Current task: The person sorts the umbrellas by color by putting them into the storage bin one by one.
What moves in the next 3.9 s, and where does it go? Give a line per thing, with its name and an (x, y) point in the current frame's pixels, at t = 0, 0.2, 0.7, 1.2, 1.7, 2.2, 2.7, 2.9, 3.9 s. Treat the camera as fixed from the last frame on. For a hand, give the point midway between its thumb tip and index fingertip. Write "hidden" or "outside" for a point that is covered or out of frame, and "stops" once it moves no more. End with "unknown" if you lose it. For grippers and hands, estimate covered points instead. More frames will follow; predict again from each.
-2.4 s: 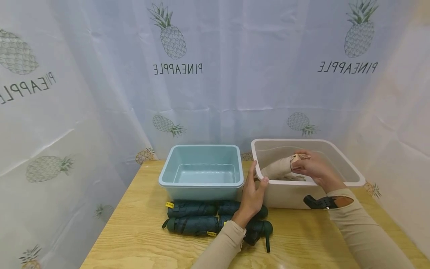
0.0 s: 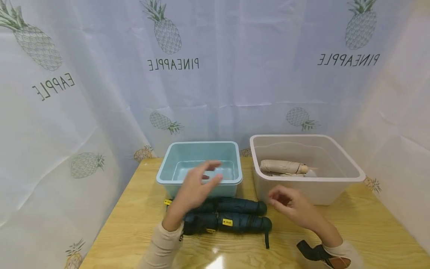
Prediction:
dark green folded umbrella: (245, 223) (245, 223) (245, 223) (244, 221) (250, 219) (255, 220) (244, 197) (245, 185) (232, 143)
left hand: (222, 171) (187, 159) (161, 164) stops
right hand: (272, 203) (263, 216) (263, 226) (262, 230) (266, 219) (264, 211) (263, 187) (264, 174) (251, 138)

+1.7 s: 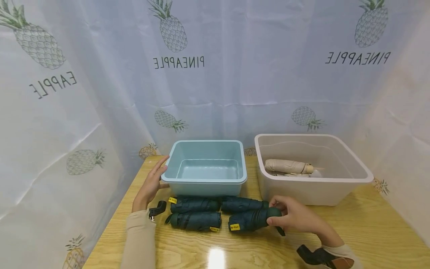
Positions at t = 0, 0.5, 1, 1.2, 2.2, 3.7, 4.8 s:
dark green folded umbrella: (255, 219) (260, 220) (249, 197) (250, 184) (238, 142) (209, 163) (211, 167)
right hand: (271, 219) (269, 211) (268, 187) (269, 174) (256, 138) (215, 156) (224, 146)

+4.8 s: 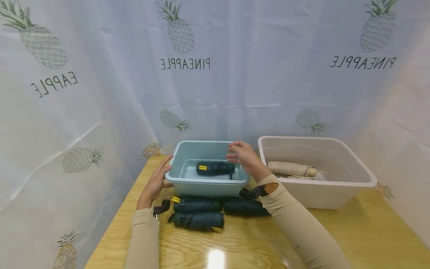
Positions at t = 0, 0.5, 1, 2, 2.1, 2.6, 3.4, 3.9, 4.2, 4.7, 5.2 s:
dark green folded umbrella: (247, 208) (247, 208) (247, 208) (248, 209) (248, 209) (247, 205) (250, 205) (249, 199) (248, 194) (242, 187) (235, 169)
right hand: (229, 147) (249, 194) (266, 208) (266, 218) (265, 218) (260, 207) (258, 200) (262, 192) (266, 189) (264, 188) (255, 172)

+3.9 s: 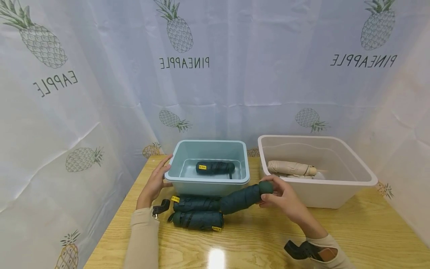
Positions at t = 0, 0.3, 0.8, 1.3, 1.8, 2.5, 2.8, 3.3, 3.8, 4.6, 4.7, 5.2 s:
dark green folded umbrella: (246, 197) (246, 192) (240, 186) (233, 168) (226, 153) (218, 149) (218, 150) (215, 157) (213, 158) (220, 158) stops
right hand: (261, 192) (265, 188) (262, 187) (254, 171) (247, 155) (235, 148) (231, 147) (227, 151) (227, 152) (232, 146) (231, 148) (223, 181)

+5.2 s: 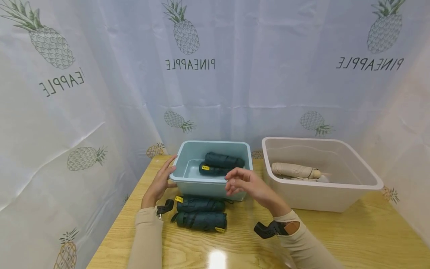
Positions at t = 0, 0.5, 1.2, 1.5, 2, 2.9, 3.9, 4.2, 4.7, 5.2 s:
dark green folded umbrella: (201, 220) (201, 220) (202, 220) (202, 220) (202, 220) (204, 213) (209, 212) (210, 208) (211, 204) (213, 202)
right hand: (227, 183) (220, 215) (217, 224) (216, 225) (215, 227) (215, 209) (220, 206) (223, 203) (226, 198) (230, 195)

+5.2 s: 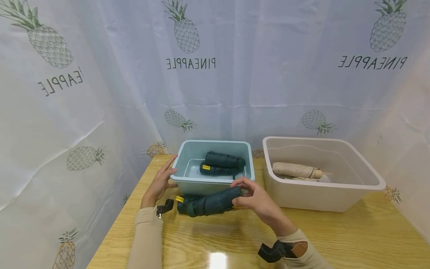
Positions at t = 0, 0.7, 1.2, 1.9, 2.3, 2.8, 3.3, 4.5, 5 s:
dark green folded umbrella: (214, 203) (225, 181) (226, 165) (220, 157) (218, 156) (216, 160) (215, 167) (214, 177) (214, 176)
right hand: (232, 196) (248, 179) (248, 164) (239, 155) (234, 153) (227, 154) (223, 160) stops

